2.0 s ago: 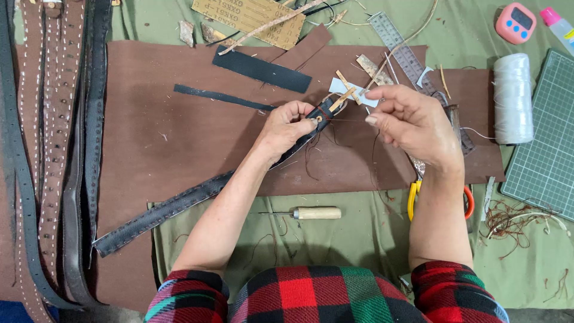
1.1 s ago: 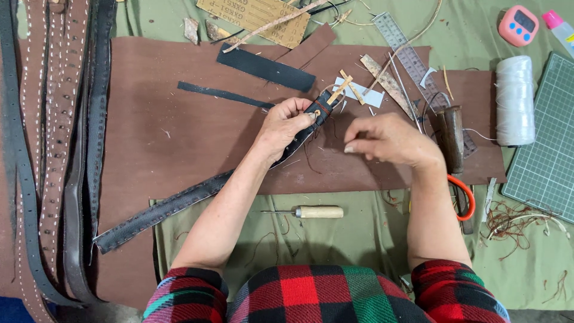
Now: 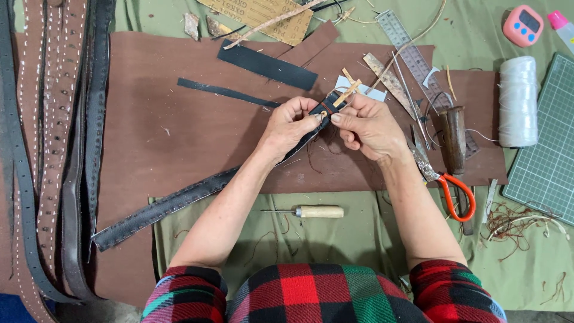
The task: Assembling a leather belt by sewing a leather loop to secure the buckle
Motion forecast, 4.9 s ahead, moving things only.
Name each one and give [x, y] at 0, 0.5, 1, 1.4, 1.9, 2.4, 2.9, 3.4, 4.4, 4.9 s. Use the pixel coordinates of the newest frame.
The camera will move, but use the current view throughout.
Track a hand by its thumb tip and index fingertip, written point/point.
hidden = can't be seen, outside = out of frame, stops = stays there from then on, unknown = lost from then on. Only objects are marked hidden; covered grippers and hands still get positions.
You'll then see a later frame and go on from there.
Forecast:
needle with brown thread: [330, 144] [329, 145] [325, 113] [324, 112] [326, 117] [326, 117] [326, 117] [331, 116] [323, 106] [318, 103]
left hand: [320, 118]/[320, 110] [319, 120]/[320, 111] [317, 112]/[321, 107] [316, 111]/[321, 104] [321, 122]/[321, 110] [322, 121]/[322, 111] [321, 120]/[321, 111] [325, 117]/[316, 109] [311, 98]/[317, 95] [309, 92]/[310, 89]

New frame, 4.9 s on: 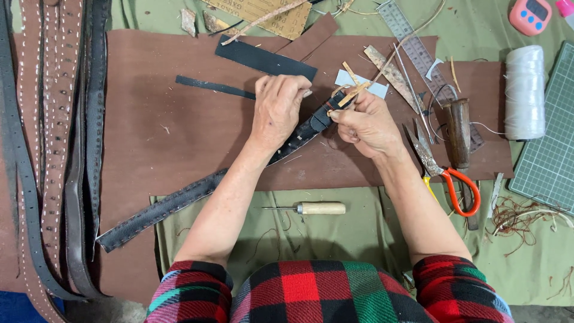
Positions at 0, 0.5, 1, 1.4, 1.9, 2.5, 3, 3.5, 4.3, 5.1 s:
needle with brown thread: [317, 99] [315, 100] [314, 102] [316, 102] [327, 132] [327, 109] [324, 106] [324, 104] [331, 137] [330, 138]
left hand: [308, 88]/[309, 85] [305, 93]/[303, 88] [301, 94]/[300, 88] [306, 94]/[301, 98] [319, 121]/[314, 105] [321, 106]/[317, 96] [320, 101]/[321, 100] [320, 99]/[322, 97] [323, 115]/[325, 101] [322, 113]/[323, 97]

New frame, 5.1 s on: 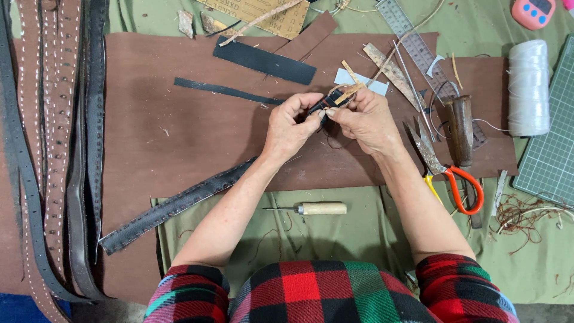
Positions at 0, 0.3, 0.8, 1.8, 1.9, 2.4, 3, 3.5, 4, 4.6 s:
black leather belt with buckle: [221, 180] [220, 182] [219, 182] [210, 186] [210, 187] [210, 187] [209, 187] [208, 189] stops
needle with brown thread: [330, 137] [330, 138] [329, 137] [337, 98] [345, 98] [330, 124] [336, 134] [334, 125] [333, 124] [330, 112]
left hand: [321, 113]/[322, 97] [321, 113]/[321, 97] [321, 114]/[321, 98] [311, 106]/[311, 91] [311, 106]/[310, 91] [312, 104]/[309, 88] [309, 104]/[308, 88] [314, 115]/[317, 102] [314, 113]/[316, 101] [308, 108]/[309, 94]
right hand: [327, 112]/[332, 96] [326, 113]/[331, 97] [327, 112]/[333, 101] [343, 95]/[338, 92] [349, 88]/[345, 90] [327, 111]/[333, 105] [350, 106]/[343, 96] [328, 109]/[328, 106] [323, 111]/[327, 111] [330, 111]/[331, 112]

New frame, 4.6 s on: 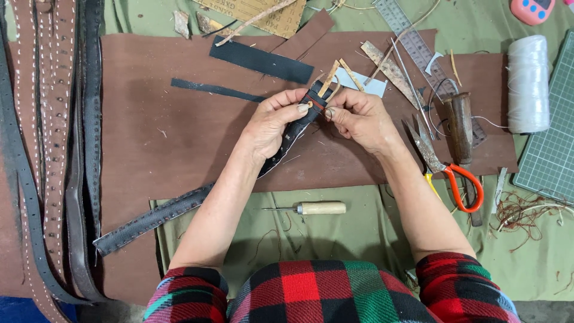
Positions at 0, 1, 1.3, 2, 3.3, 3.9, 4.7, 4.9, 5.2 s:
right hand: [329, 111]/[329, 111] [320, 115]/[323, 102] [343, 106]/[344, 96] [335, 114]/[337, 111] [322, 124]/[323, 123] [323, 115]/[332, 96] [335, 103]/[330, 100] [338, 101]/[333, 97] [347, 100]/[330, 101]

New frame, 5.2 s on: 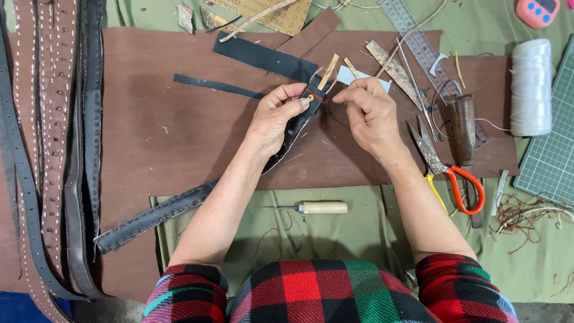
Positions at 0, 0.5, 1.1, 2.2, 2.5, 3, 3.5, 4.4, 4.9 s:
black leather belt with buckle: [207, 189] [207, 190] [204, 193] [214, 216] [218, 216] [219, 218] [216, 223] [213, 229] [212, 230]
needle with brown thread: [330, 107] [326, 107] [342, 112] [348, 175] [342, 181] [332, 178] [332, 179] [342, 175] [339, 177]
left hand: [310, 101]/[306, 86] [311, 101]/[306, 85] [311, 103]/[308, 86] [338, 190]/[335, 165] [339, 197]/[331, 172] [339, 198]/[334, 176] [333, 184]/[328, 161] [330, 167]/[324, 149] [327, 167]/[319, 149]
right hand: [352, 98]/[334, 99] [331, 107]/[328, 101] [346, 114]/[342, 116] [357, 170]/[354, 178] [350, 178]/[356, 183] [336, 179]/[350, 181] [340, 181]/[350, 180] [354, 178]/[345, 177] [353, 182]/[345, 180]

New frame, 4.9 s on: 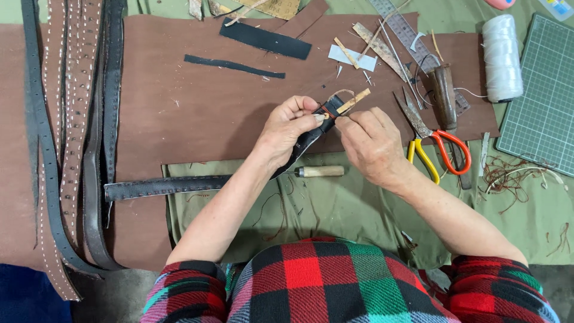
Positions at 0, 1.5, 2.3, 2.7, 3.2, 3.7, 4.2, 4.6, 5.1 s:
needle with brown thread: [334, 118] [343, 135] [326, 129] [323, 132] [324, 137] [326, 134] [332, 130] stops
left hand: [323, 121]/[315, 106] [327, 135]/[327, 116] [328, 143]/[326, 127] [324, 133]/[321, 120] [322, 131]/[322, 117] [321, 133]/[322, 118] [322, 130]/[324, 115] [332, 132]/[325, 112] [326, 132]/[320, 115]
right hand: [345, 122]/[338, 121] [340, 120]/[338, 118] [332, 123]/[339, 124] [330, 131]/[327, 131] [332, 138]/[325, 137] [337, 139]/[329, 139] [344, 134]/[333, 132] [343, 135]/[333, 132] [338, 135]/[333, 131]

